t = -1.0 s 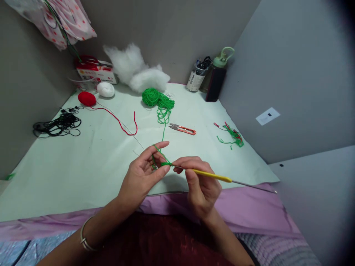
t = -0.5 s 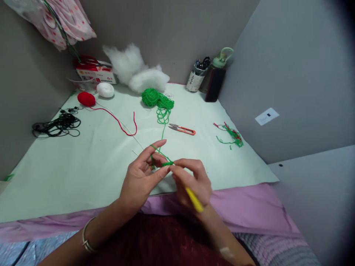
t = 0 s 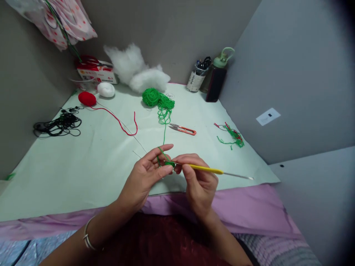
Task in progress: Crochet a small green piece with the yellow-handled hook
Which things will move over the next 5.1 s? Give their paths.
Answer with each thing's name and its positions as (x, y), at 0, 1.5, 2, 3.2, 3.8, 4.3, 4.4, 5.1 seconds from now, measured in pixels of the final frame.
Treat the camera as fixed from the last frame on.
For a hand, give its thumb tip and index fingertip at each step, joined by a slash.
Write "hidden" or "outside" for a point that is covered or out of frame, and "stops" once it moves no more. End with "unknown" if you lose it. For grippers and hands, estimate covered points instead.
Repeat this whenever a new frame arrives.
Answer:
yellow-handled crochet hook: (207, 169) (210, 164) (212, 167) (203, 166) (202, 167) (208, 160) (210, 167) (201, 176)
small green crochet piece: (170, 165) (168, 165) (163, 160) (170, 166) (171, 166) (166, 167) (165, 166) (169, 164)
left hand: (175, 165)/(173, 147) (171, 162)/(172, 146) (168, 158)/(172, 149) (175, 165)/(175, 149) (172, 163)/(173, 150) (170, 165)/(172, 151) (170, 165)/(171, 150) (174, 164)/(172, 146)
right hand: (179, 165)/(172, 162) (188, 162)/(179, 163) (185, 162)/(178, 160) (185, 161)/(176, 161) (183, 161)/(177, 161) (190, 159)/(181, 161) (186, 164)/(177, 163) (175, 167)/(169, 162)

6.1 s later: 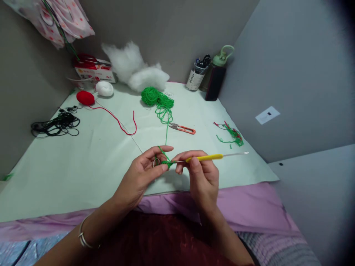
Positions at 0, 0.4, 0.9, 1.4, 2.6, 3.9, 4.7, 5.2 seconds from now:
yellow-handled crochet hook: (207, 157) (186, 197) (184, 192) (203, 159) (210, 164) (207, 177) (186, 192) (204, 157)
right hand: (192, 157)/(180, 159) (175, 173)/(167, 164) (173, 168)/(166, 161) (184, 156)/(176, 157) (190, 161)/(181, 161) (182, 170)/(173, 164) (175, 170)/(167, 165) (189, 155)/(181, 157)

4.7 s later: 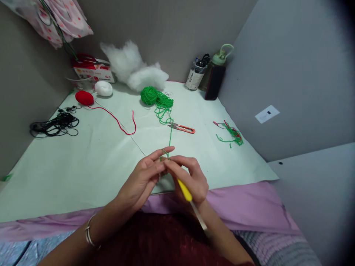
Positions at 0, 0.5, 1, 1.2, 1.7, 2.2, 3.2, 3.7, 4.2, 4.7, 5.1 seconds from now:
yellow-handled crochet hook: (185, 191) (204, 156) (213, 163) (211, 165) (213, 175) (190, 190) (182, 198) (206, 161) (208, 165) (209, 163) (213, 165)
small green crochet piece: (165, 162) (170, 164) (166, 163) (165, 162) (166, 160) (168, 168) (166, 161) (169, 165) (172, 166) (169, 162) (166, 165)
left hand: (171, 159)/(173, 147) (171, 161)/(175, 151) (169, 162)/(171, 150) (169, 163)/(172, 150) (170, 159)/(171, 145) (171, 158)/(173, 147) (170, 161)/(170, 145) (174, 164)/(175, 155) (177, 166)/(176, 156) (174, 162)/(170, 162) (172, 160)/(169, 162)
right hand: (175, 169)/(166, 164) (188, 154)/(180, 156) (193, 162)/(183, 161) (190, 162)/(180, 160) (185, 166)/(177, 162) (175, 169)/(170, 160) (172, 174)/(163, 166) (190, 158)/(180, 159) (187, 159)/(179, 159) (190, 158)/(183, 157) (193, 160)/(183, 161)

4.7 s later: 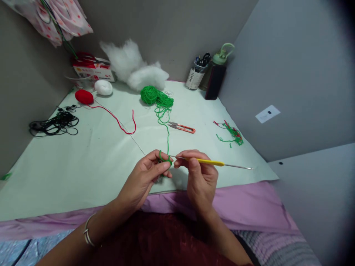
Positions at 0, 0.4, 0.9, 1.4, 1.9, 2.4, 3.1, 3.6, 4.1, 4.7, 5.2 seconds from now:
yellow-handled crochet hook: (209, 163) (213, 165) (212, 166) (205, 174) (205, 156) (205, 159) (200, 189) (181, 194) (181, 174) (172, 188) (141, 191)
small green crochet piece: (169, 161) (166, 164) (168, 164) (169, 166) (169, 165) (169, 166) (168, 167) (164, 163) (162, 166) (151, 174) (119, 175)
large red yarn ball: hidden hidden hidden hidden hidden hidden hidden (259, 200) (235, 203) (203, 155) (113, 93)
left hand: (174, 162)/(169, 161) (172, 159)/(169, 161) (173, 161)/(169, 162) (176, 166)/(171, 141) (172, 164)/(169, 143) (173, 166)/(171, 144) (171, 163)/(171, 146) (171, 162)/(170, 146) (169, 158)/(162, 160) (158, 162)/(155, 167) (120, 159)/(124, 165)
right hand: (190, 157)/(183, 157) (192, 160)/(183, 160) (190, 161)/(181, 160) (178, 168)/(174, 166) (191, 156)/(183, 159) (186, 158)/(179, 160) (178, 171)/(169, 167) (170, 169)/(162, 162) (216, 195)/(222, 192) (196, 162)/(202, 138) (117, 89)/(126, 86)

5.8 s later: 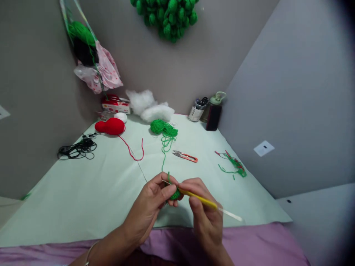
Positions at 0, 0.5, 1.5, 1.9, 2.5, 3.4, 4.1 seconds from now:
yellow-handled crochet hook: (201, 199) (211, 194) (225, 206) (220, 197) (224, 196) (218, 204) (219, 195)
small green crochet piece: (175, 194) (182, 192) (181, 191) (185, 192) (180, 191) (183, 194) (185, 195)
left hand: (181, 184)/(178, 186) (187, 190)/(183, 169) (187, 190)/(183, 172) (189, 190)/(175, 162) (184, 190)/(180, 168) (189, 194)/(185, 173) (187, 193)/(188, 179)
right hand: (189, 194)/(177, 187) (191, 188)/(186, 189) (199, 194)/(189, 191) (200, 188)/(193, 187) (203, 192)/(194, 194) (192, 194)/(186, 192) (198, 189)/(192, 190)

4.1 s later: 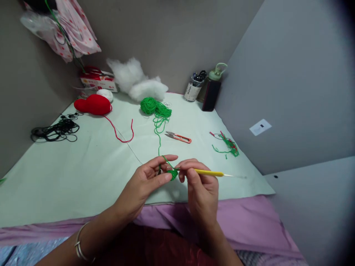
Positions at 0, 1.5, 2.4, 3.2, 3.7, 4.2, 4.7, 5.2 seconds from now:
yellow-handled crochet hook: (208, 173) (209, 177) (190, 208) (210, 177) (205, 168) (182, 212) (198, 192) (199, 169)
small green crochet piece: (172, 174) (166, 173) (166, 180) (165, 172) (166, 175) (165, 175) (165, 172) (170, 176)
right hand: (187, 167)/(179, 169) (186, 171)/(179, 171) (176, 182)/(167, 177) (187, 172)/(179, 173) (189, 167)/(180, 171) (174, 182)/(164, 175) (174, 176)/(165, 171) (182, 165)/(175, 167)

